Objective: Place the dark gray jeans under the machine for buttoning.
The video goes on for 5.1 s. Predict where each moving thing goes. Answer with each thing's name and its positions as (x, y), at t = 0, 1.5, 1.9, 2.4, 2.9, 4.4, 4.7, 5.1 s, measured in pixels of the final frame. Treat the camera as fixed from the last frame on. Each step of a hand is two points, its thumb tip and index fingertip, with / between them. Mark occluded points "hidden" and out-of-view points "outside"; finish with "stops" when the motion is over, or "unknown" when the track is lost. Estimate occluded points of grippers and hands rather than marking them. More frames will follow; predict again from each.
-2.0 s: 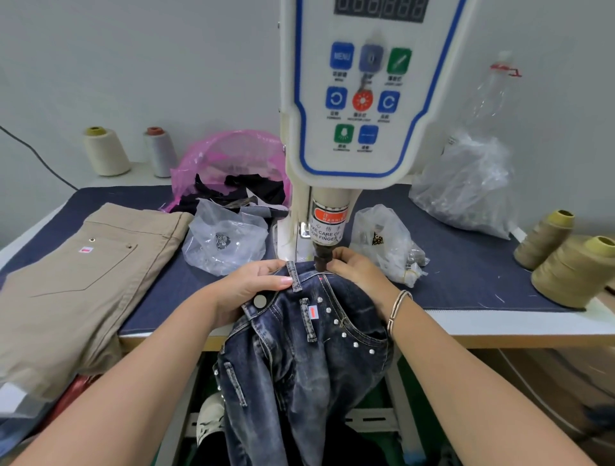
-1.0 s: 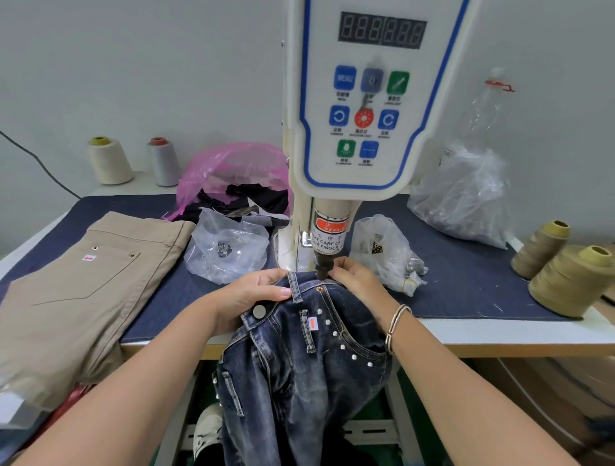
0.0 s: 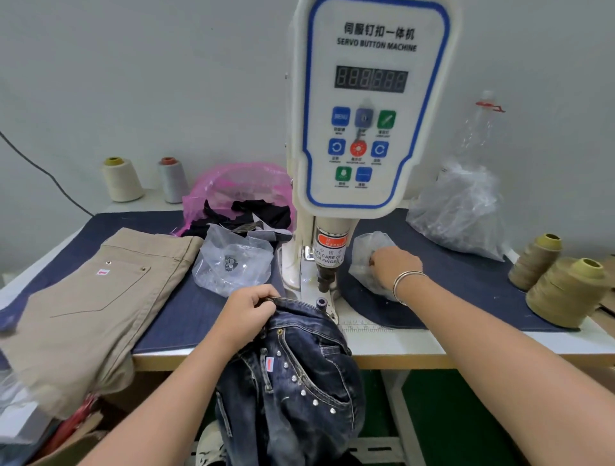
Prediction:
dark gray studded jeans: (288, 384) (268, 393) (268, 394) (268, 395) (269, 396) (259, 390) (264, 395) (265, 395)
left hand: (265, 306)/(279, 313) (244, 308)/(243, 317) (245, 307)/(243, 319) (245, 307)/(244, 319) (245, 308)/(247, 320) (247, 309)/(240, 321) (246, 307)/(251, 319) (245, 309)/(249, 320)
right hand: (376, 263)/(376, 265) (323, 296)/(316, 298) (324, 300)/(318, 301) (321, 301)/(314, 298) (318, 312)/(300, 301) (236, 258)/(234, 259) (254, 308)/(256, 309) (324, 295)/(322, 300)

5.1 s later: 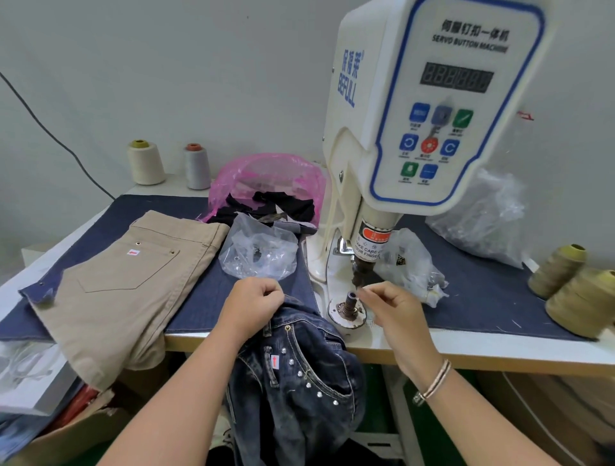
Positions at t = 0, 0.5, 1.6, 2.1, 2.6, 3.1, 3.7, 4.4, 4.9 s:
dark gray studded jeans: (293, 382) (293, 385) (328, 365) (324, 346) (315, 345) (312, 349) (311, 351) (312, 354) (324, 357)
left hand: (276, 298)/(279, 309) (274, 297)/(280, 309) (327, 324)/(320, 289) (312, 282)/(319, 275) (289, 276)/(299, 269) (285, 278)/(292, 271) (282, 275)/(288, 271) (283, 276)/(289, 269) (302, 286)/(308, 284)
right hand: (355, 290)/(353, 294) (351, 293)/(356, 298) (365, 279)/(354, 283) (361, 283)/(359, 261) (353, 274)/(357, 256) (358, 280)/(356, 265) (352, 277)/(358, 264) (351, 276)/(354, 264) (375, 295)/(357, 272)

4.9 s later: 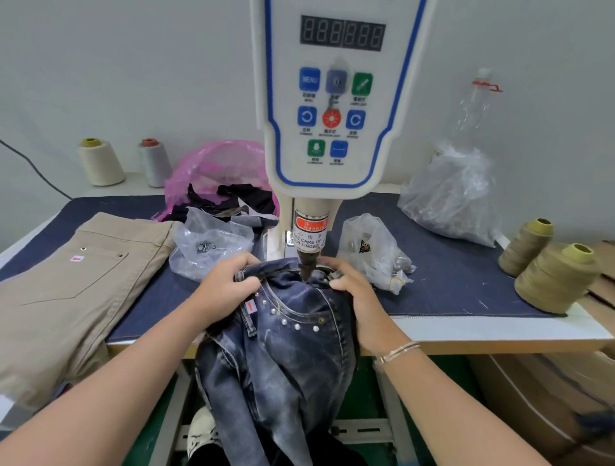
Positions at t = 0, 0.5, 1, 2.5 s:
dark gray studded jeans: (279, 354) (292, 385) (277, 374) (271, 381)
left hand: (257, 281)/(262, 278) (276, 326)/(282, 317) (264, 316)/(263, 315) (266, 314)/(262, 314)
right hand: (330, 286)/(312, 263) (379, 265)/(378, 278) (365, 254)/(366, 257) (310, 278)/(312, 285)

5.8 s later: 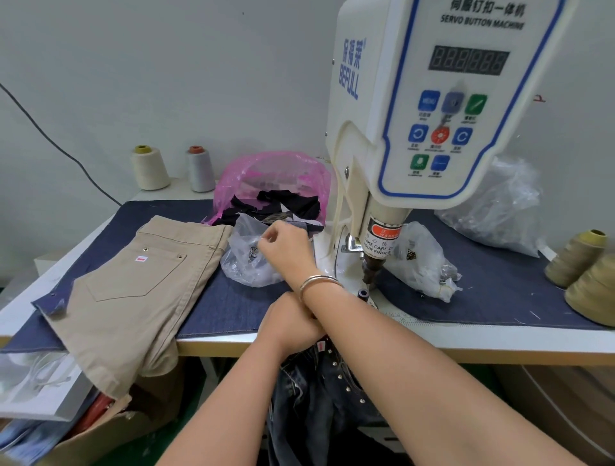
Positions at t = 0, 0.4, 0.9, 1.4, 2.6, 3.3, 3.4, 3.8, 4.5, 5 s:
dark gray studded jeans: (315, 399) (326, 385) (330, 387) (332, 388) (376, 386) (404, 405) (398, 396) (368, 376) (348, 362) (346, 363)
left hand: (329, 313)/(326, 318) (326, 318)/(325, 319) (325, 319)/(321, 319) (324, 318)/(320, 319) (365, 344)/(368, 332) (364, 315)/(374, 302) (357, 335)/(371, 327) (326, 290)/(333, 296) (325, 280)/(319, 278) (320, 282)/(318, 280)
right hand: (265, 240)/(263, 241) (366, 317)/(371, 320) (368, 288)/(368, 291) (365, 289)/(366, 293) (448, 283)/(436, 273) (417, 315)/(391, 302) (422, 306)/(401, 295) (380, 309)/(377, 317) (371, 277)/(360, 283) (370, 275)/(359, 283)

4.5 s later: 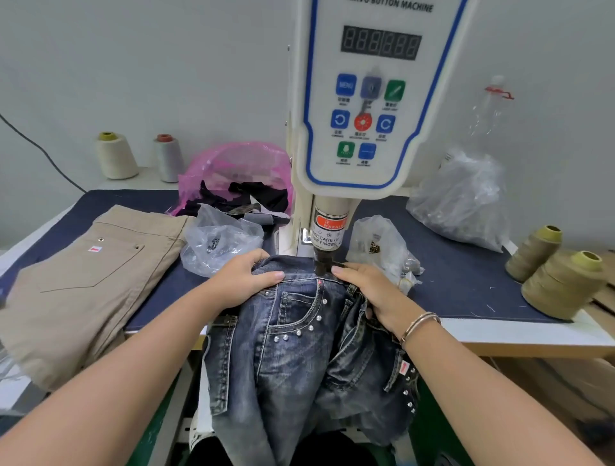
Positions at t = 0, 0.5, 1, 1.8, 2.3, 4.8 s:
dark gray studded jeans: (303, 354) (300, 355) (301, 355) (317, 384) (313, 383) hidden
left hand: (283, 272)/(278, 269) (278, 273)/(277, 272) (281, 268)/(281, 272) (294, 288)/(281, 312) (292, 288)/(280, 310) unknown
right hand: (327, 269)/(319, 275) (327, 267)/(319, 275) (327, 271)/(318, 280) (380, 242)/(379, 253) (367, 258)/(367, 255) (218, 258)/(219, 248)

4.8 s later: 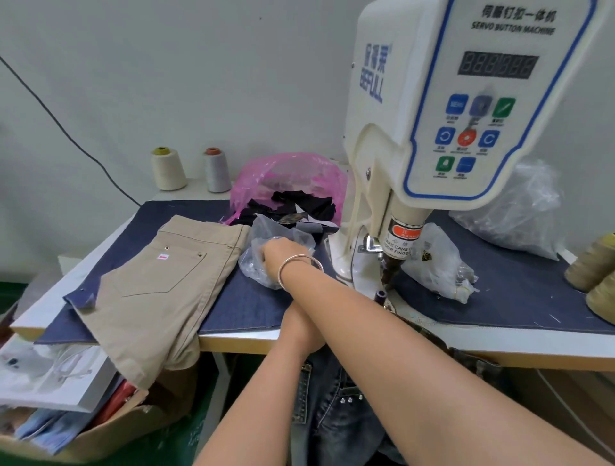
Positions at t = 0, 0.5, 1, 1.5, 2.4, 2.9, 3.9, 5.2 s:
dark gray studded jeans: hidden hidden (349, 415) (360, 412) (371, 399) (378, 396) (384, 368) (378, 368)
right hand: (272, 265)/(271, 256) (277, 253)/(277, 256) (276, 251)/(268, 257) (339, 322)/(340, 317) (379, 289)/(389, 267) (374, 346)/(370, 321) (388, 261)/(384, 274) (402, 272)/(402, 255)

